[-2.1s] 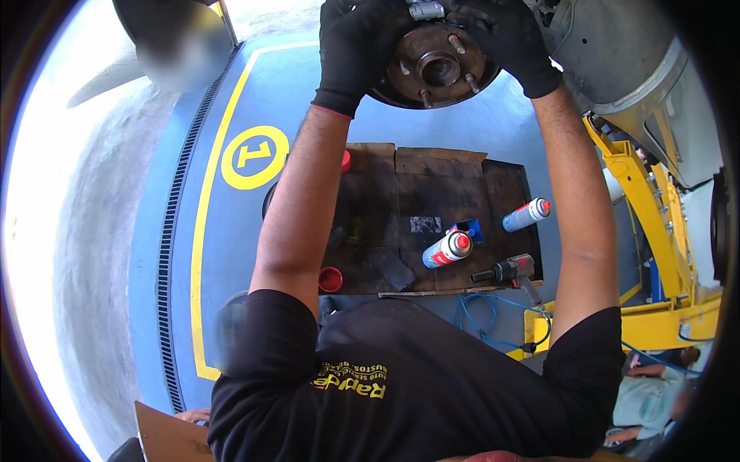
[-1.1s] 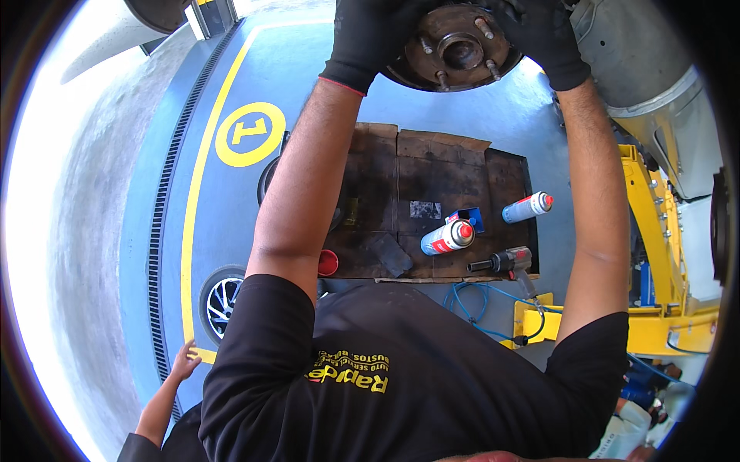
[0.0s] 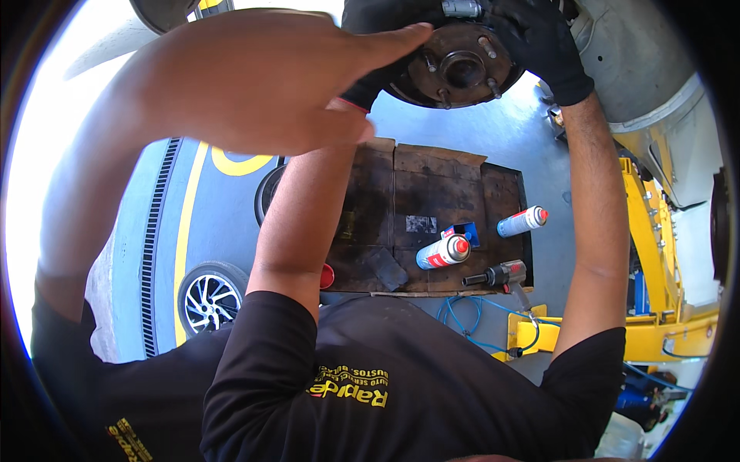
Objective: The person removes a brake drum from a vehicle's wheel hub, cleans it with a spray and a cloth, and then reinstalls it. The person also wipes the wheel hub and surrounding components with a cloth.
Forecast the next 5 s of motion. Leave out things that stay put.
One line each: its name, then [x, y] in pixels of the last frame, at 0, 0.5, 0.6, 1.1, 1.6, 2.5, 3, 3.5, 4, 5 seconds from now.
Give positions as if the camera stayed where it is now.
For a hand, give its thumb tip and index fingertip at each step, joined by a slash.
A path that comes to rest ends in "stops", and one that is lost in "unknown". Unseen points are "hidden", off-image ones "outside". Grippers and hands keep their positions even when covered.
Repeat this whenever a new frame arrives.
left hand: [385, 74]/[417, 23] [451, 99]/[461, 40] [448, 98]/[464, 38] [475, 89]/[464, 28] [477, 96]/[465, 30] [481, 102]/[467, 28] [487, 125]/[472, 43] [454, 110]/[468, 34] [429, 22]/[418, 10] [427, 19]/outside

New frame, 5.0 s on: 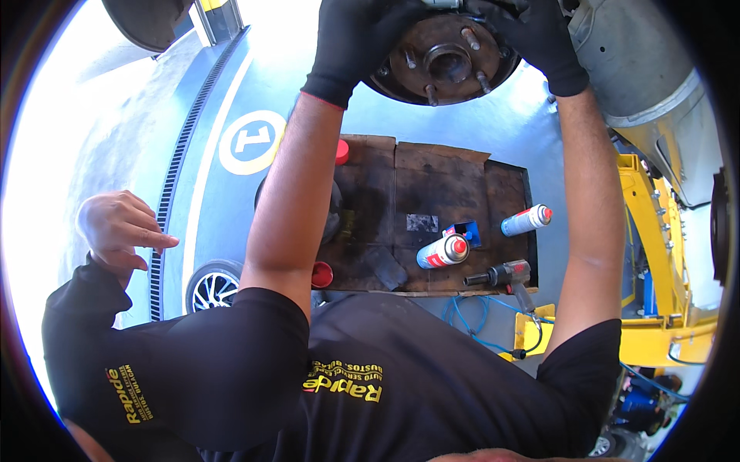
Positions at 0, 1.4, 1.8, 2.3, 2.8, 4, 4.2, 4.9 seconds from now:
left hand: [410, 13]/outside [413, 12]/outside [410, 11]/outside [421, 16]/outside [416, 13]/outside [432, 5]/outside [419, 8]/outside [358, 121]/[397, 32]
right hand: [471, 9]/outside [467, 10]/outside [470, 12]/outside [470, 9]/outside [466, 5]/outside [475, 4]/outside [459, 46]/[451, 3] [467, 53]/[467, 4]

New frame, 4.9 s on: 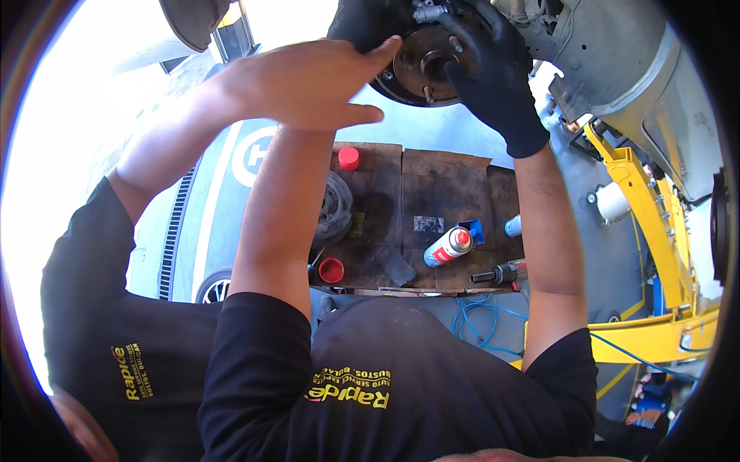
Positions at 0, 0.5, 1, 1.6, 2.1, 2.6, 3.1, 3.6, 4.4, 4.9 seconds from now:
left hand: [363, 113]/[392, 39] [411, 106]/[401, 25] [416, 109]/[397, 29] unknown
right hand: [451, 54]/[447, 13] [479, 158]/[492, 129] [481, 197]/[490, 172] [471, 196]/[477, 174] [466, 197]/[470, 173] [463, 199]/[467, 176] [465, 202]/[470, 179] [470, 200]/[476, 176] [462, 185]/[470, 160] [471, 58]/[479, 29]

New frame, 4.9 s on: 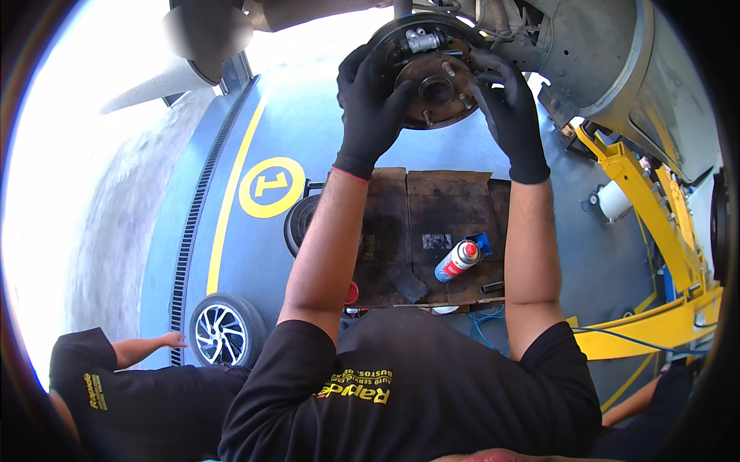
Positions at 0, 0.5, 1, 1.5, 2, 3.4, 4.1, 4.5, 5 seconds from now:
white and blue Würth spray can with red nozzle: [458, 260] [458, 260] [458, 260] [458, 260] [458, 260] [458, 260] [453, 255] [448, 245] [487, 140]
left hand: [412, 85]/[392, 52] [429, 33]/[443, 17] [438, 26]/[456, 17] [435, 22]/[447, 12] [441, 27]/[458, 23] [324, 82]/[332, 66] [384, 267]/[381, 242] [330, 259]/[321, 241] [294, 260]/[286, 246]
right hand: [468, 82]/[473, 54] [457, 52]/[463, 34] [451, 42]/[471, 22] [443, 43]/[471, 26] [446, 45]/[469, 15] [524, 194]/[532, 177] [438, 255]/[462, 232] [435, 240]/[459, 213] [471, 127]/[497, 75]

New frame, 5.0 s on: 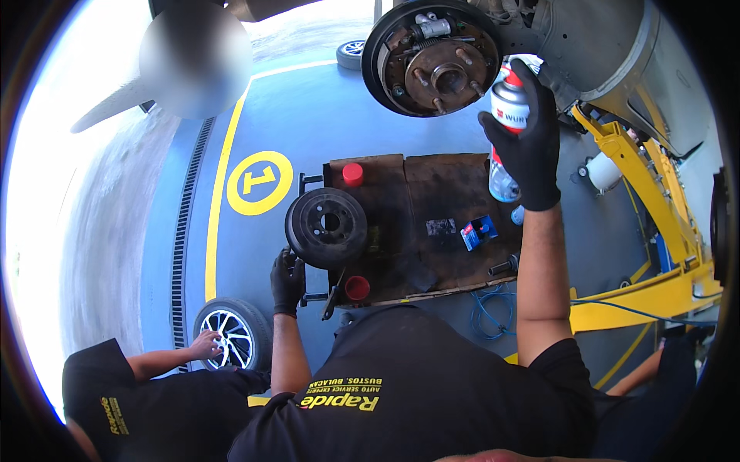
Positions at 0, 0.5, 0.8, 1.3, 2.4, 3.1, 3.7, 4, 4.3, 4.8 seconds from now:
white and blue Würth spray can with red nozzle: [508, 129] [466, 116] [467, 121] [487, 119] [463, 247] stops
left hand: [299, 260]/[289, 247] [291, 248]/[285, 232] [295, 248]/[291, 233] [299, 254]/[296, 244] [338, 218]/[378, 217] [332, 237]/[326, 222] [299, 270]/[291, 270] [292, 271]/[287, 269] [299, 270]/[295, 268] [298, 269]/[296, 272]
right hand: [485, 115]/[514, 64] [451, 91]/[459, 35] [451, 89]/[468, 34] [465, 88]/[486, 36] [431, 240]/[434, 230] [406, 268]/[413, 250] [405, 279]/[411, 258] stops

